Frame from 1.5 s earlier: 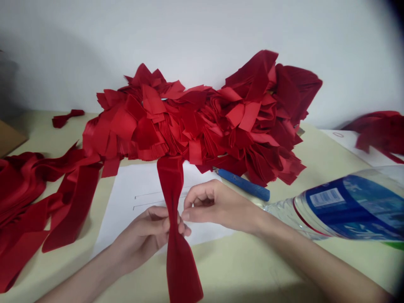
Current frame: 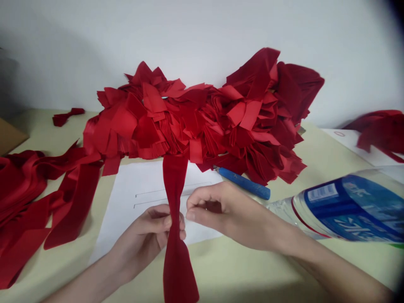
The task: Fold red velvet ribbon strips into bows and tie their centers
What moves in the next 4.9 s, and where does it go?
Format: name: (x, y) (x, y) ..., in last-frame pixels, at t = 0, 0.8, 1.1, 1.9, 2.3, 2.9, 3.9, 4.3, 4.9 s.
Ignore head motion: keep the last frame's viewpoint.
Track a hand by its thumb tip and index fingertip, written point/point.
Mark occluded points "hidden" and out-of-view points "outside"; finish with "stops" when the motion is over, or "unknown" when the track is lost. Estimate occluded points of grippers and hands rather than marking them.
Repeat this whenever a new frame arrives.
red velvet ribbon bow: (175, 226) (187, 286) (178, 223) (170, 213) (199, 281) (201, 287) (174, 227) (206, 287) (182, 231)
clear water bottle with blue label and red thread: (353, 206) (350, 211) (347, 213) (339, 200) (336, 199) (330, 198) (324, 195) (320, 196) (320, 197)
left hand: (178, 218)/(180, 215) (193, 282)/(192, 283) (180, 218)/(184, 216) (175, 204)/(176, 209) (192, 281)/(190, 281) (182, 300)/(191, 294) (176, 222)/(177, 228) outside (184, 230)/(185, 236)
right hand: (190, 212)/(195, 230) (193, 261)/(194, 274) (191, 215)/(187, 232) (194, 211)/(185, 216) (199, 245)/(198, 259) (202, 256)/(195, 265) (194, 214)/(193, 231) (206, 269)/(204, 288) (199, 240)/(194, 250)

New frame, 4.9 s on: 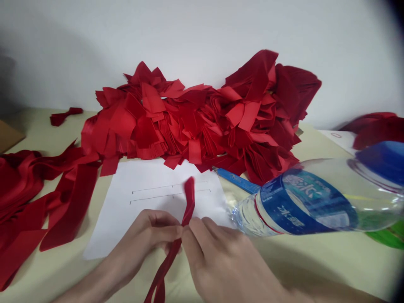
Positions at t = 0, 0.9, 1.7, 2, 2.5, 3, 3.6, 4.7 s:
red velvet ribbon bow: (181, 231) (174, 228) (179, 232) (180, 238) (179, 223) (178, 221) (169, 213) (177, 221)
blue utility knife: (239, 181) (239, 181) (239, 181) (239, 181) (239, 181) (238, 184) (215, 217) (223, 197)
clear water bottle with blue label and red thread: (317, 198) (317, 197) (318, 196) (317, 194) (333, 189) (345, 186) (337, 184) (354, 193)
left hand: (183, 230)/(183, 237) (175, 230)/(175, 227) (186, 237)/(183, 235) (186, 238)/(186, 244) (185, 215)/(188, 232) (183, 213)/(187, 231) (176, 204)/(176, 221) (182, 215)/(187, 227)
right hand: (198, 241)/(192, 251) (179, 237)/(173, 240) (184, 230)/(183, 237) (188, 234)/(191, 231) (219, 191)/(213, 181) (229, 183)/(223, 176) (201, 220)/(194, 210) (203, 198)/(199, 188)

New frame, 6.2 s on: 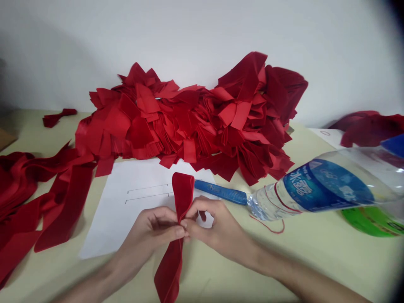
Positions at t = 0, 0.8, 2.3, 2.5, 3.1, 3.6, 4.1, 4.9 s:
red velvet ribbon bow: (180, 229) (180, 223) (176, 223) (174, 218) (176, 218) (177, 219) (176, 216) (191, 191)
left hand: (188, 227)/(186, 230) (185, 221)/(192, 218) (181, 224)/(191, 212) (173, 229)/(188, 214) (183, 228)/(191, 208) (177, 227)/(185, 229) (177, 227)/(187, 208) (160, 197)/(160, 193)
right hand: (186, 221)/(188, 227) (190, 222)/(191, 234) (183, 225)/(181, 223) (187, 214)/(188, 214) (191, 204)/(195, 208) (190, 206)/(193, 211) (191, 204)/(191, 208) (216, 180)/(217, 180)

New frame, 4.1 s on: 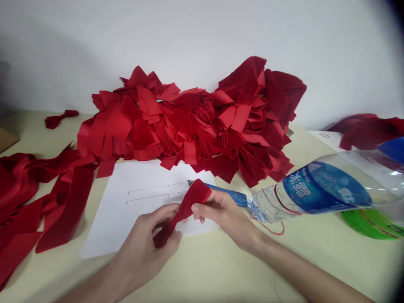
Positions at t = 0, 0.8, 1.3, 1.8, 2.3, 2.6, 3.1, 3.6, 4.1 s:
red velvet ribbon bow: (177, 218) (191, 193) (187, 193) (183, 187) (190, 199) (191, 194) (189, 211) (184, 214) (184, 215)
left hand: (178, 229)/(188, 209) (161, 198)/(161, 195) (154, 191)/(149, 192) (148, 188)/(149, 185) (156, 193)/(160, 190) (151, 188)/(152, 188) (157, 198)/(157, 197) (155, 205)/(153, 205) (151, 200)/(152, 203)
right hand: (192, 206)/(191, 210) (217, 182)/(217, 182) (214, 190)/(215, 190) (224, 179)/(218, 178) (191, 206)/(183, 180) (207, 197)/(199, 188) (201, 215)/(195, 202) (204, 210)/(200, 210) (221, 200)/(212, 196)

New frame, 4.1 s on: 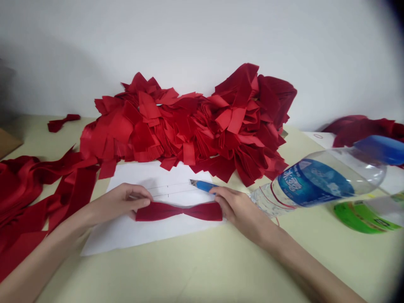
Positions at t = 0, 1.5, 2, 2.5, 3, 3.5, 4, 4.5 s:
red velvet ribbon bow: (183, 211) hidden hidden outside outside hidden hidden hidden
red velvet ribbon strip: (76, 199) hidden hidden (114, 193) (147, 223) (192, 229) (216, 162) (200, 195)

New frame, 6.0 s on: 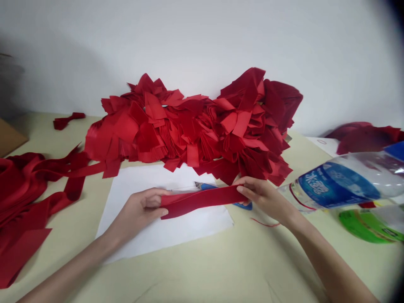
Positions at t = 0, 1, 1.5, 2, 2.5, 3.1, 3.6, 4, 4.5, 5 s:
red velvet ribbon strip: (202, 199) (200, 195) (202, 194) (204, 193) (199, 195) (196, 215) (197, 228) (168, 252) (182, 254) (183, 254)
left hand: (168, 208)/(172, 193) (163, 195)/(163, 202) (159, 194)/(159, 200) (160, 194)/(160, 204) (154, 188)/(150, 203) (191, 240)/(183, 256) (176, 232)/(165, 245) (131, 181)/(122, 200) (154, 258)/(166, 262) (144, 276)/(167, 242)
right hand: (236, 186)/(235, 191) (237, 188)/(237, 187) (245, 184)/(245, 185) (248, 176)/(249, 184) (244, 179)/(250, 190) (197, 246)/(196, 242) (212, 242)/(213, 238) (268, 232)/(267, 234) (253, 222)/(250, 222) (251, 221)/(248, 220)

